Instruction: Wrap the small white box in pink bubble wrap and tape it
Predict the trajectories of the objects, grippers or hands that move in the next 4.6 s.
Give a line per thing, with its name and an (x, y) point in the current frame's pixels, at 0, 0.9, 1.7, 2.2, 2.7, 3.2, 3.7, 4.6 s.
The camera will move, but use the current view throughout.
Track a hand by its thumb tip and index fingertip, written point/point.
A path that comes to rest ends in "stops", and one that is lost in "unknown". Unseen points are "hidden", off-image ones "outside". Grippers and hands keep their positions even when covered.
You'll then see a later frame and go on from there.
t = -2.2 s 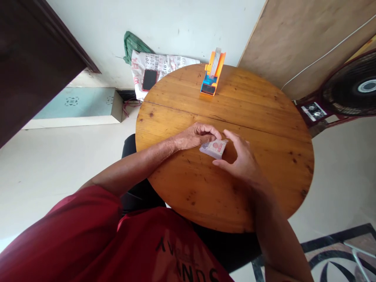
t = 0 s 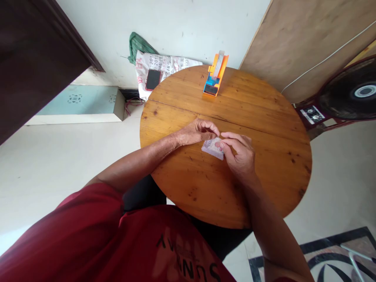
right hand: (222, 142)/(218, 145) (227, 147)/(226, 136) (218, 155)/(223, 135) (217, 157)/(221, 135) (217, 156)/(220, 134) (220, 151)/(221, 147) (220, 145)/(217, 147) (222, 143)/(217, 149)

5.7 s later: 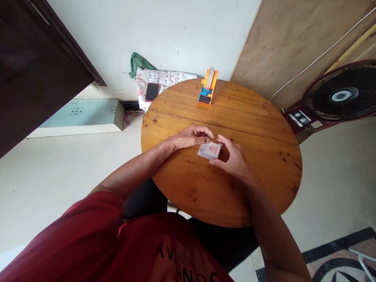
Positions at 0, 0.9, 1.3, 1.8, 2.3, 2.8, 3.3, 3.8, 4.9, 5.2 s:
pink bubble wrap sheet: (209, 150) (209, 151) (207, 151) (207, 152) (211, 152) (221, 151) (219, 156) (212, 144) (211, 150) (211, 146)
small white box: (211, 150) (211, 151) (210, 151) (209, 151) (212, 153) hidden hidden hidden (209, 163) (208, 158)
left hand: (212, 143)/(212, 139) (210, 145)/(209, 142) (207, 140)/(207, 140) (207, 142)/(209, 140) (212, 157)/(218, 138) (214, 169)/(227, 134) (222, 151)/(220, 151) (216, 132)/(206, 137) (216, 131)/(212, 139) (215, 133)/(208, 136)
right hand: (211, 159)/(215, 137) (212, 159)/(215, 140) (213, 152)/(213, 149) (216, 147)/(214, 150) (222, 144)/(219, 146) (242, 138)/(238, 140) (252, 133)/(248, 137) (233, 142)/(232, 139) (228, 138)/(221, 141) (229, 139)/(225, 141)

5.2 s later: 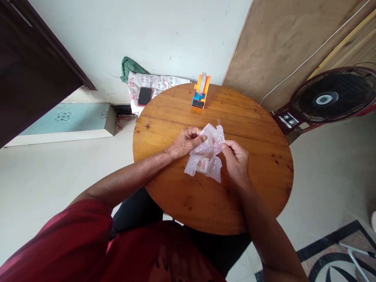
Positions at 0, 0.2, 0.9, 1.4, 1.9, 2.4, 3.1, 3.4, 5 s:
pink bubble wrap sheet: (206, 152) (207, 153) (208, 152) (211, 149) (211, 148) (211, 143) (205, 141) (206, 140) (204, 156)
small white box: (203, 164) (203, 164) (202, 162) (201, 162) (200, 162) (204, 156) (203, 152) (204, 152) (204, 155)
left hand: (209, 138)/(202, 141) (204, 133)/(196, 139) (209, 135)/(208, 139) (207, 137)/(198, 138) (205, 136)/(198, 138) (193, 124)/(187, 128) (184, 127)/(184, 119) (184, 125)/(184, 116) (196, 183)/(192, 185)
right hand: (223, 144)/(219, 146) (229, 141)/(226, 145) (229, 140)/(226, 142) (235, 137)/(229, 139) (234, 136)/(227, 137) (240, 134)/(237, 134) (228, 140)/(234, 132) (230, 141)/(236, 133) (222, 153)/(220, 153)

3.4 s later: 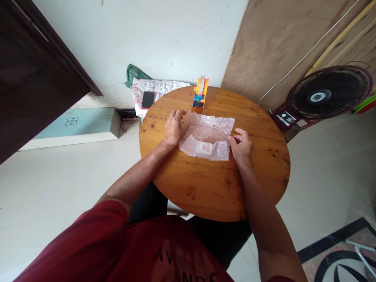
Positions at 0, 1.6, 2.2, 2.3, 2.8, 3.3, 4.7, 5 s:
pink bubble wrap sheet: (207, 137) (205, 150) (203, 150) (203, 149) (203, 155) (202, 151) (204, 148) (201, 148)
small white box: (204, 148) (205, 150) (205, 150) (205, 150) (215, 145) (224, 140) (246, 142) (246, 142)
left hand: (186, 123)/(185, 115) (198, 173)/(195, 176) (199, 166)/(204, 132) (199, 166)/(204, 133) (201, 168)/(207, 139) (210, 158)/(215, 136) (214, 163)/(216, 137) (203, 161)/(205, 136)
right hand: (229, 137)/(234, 129) (221, 148)/(219, 148) (216, 151)/(214, 139) (208, 157)/(209, 138) (213, 150)/(214, 142) (221, 143)/(225, 137) (215, 136)/(212, 130) (212, 139)/(212, 130)

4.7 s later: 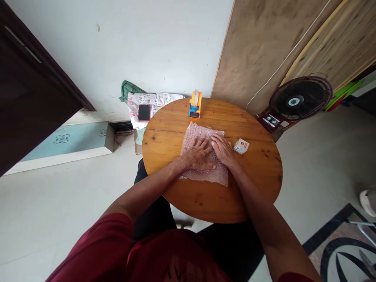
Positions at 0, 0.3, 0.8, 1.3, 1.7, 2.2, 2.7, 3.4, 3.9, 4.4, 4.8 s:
left hand: (214, 168)/(214, 144) (205, 167)/(203, 144) (204, 156)/(205, 142) (204, 160)/(205, 143) (202, 164)/(205, 141) (200, 163)/(204, 141) (201, 156)/(201, 156) (202, 158)/(202, 159) (204, 165)/(203, 158) (210, 169)/(210, 157) (213, 177)/(214, 159)
right hand: (213, 143)/(209, 138) (210, 146)/(209, 137) (211, 147)/(210, 137) (206, 162)/(207, 143) (210, 169)/(209, 143) (211, 168)/(210, 144) (212, 167)/(211, 144) (213, 163)/(212, 144) (213, 151)/(213, 141) (215, 149)/(213, 140) (215, 148)/(210, 141)

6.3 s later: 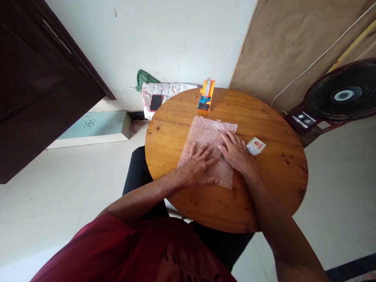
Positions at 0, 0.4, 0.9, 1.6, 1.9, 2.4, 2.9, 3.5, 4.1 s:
small white box: (256, 146) (256, 146) (256, 146) (256, 146) (256, 146) (256, 146) (256, 146) (254, 146) (217, 160)
right hand: (221, 145)/(222, 134) (221, 145)/(223, 134) (221, 145)/(223, 134) (224, 144)/(224, 135) (224, 144)/(223, 135) (224, 143)/(223, 135) (222, 144)/(221, 135) (246, 148)/(252, 141) (220, 167)/(213, 151)

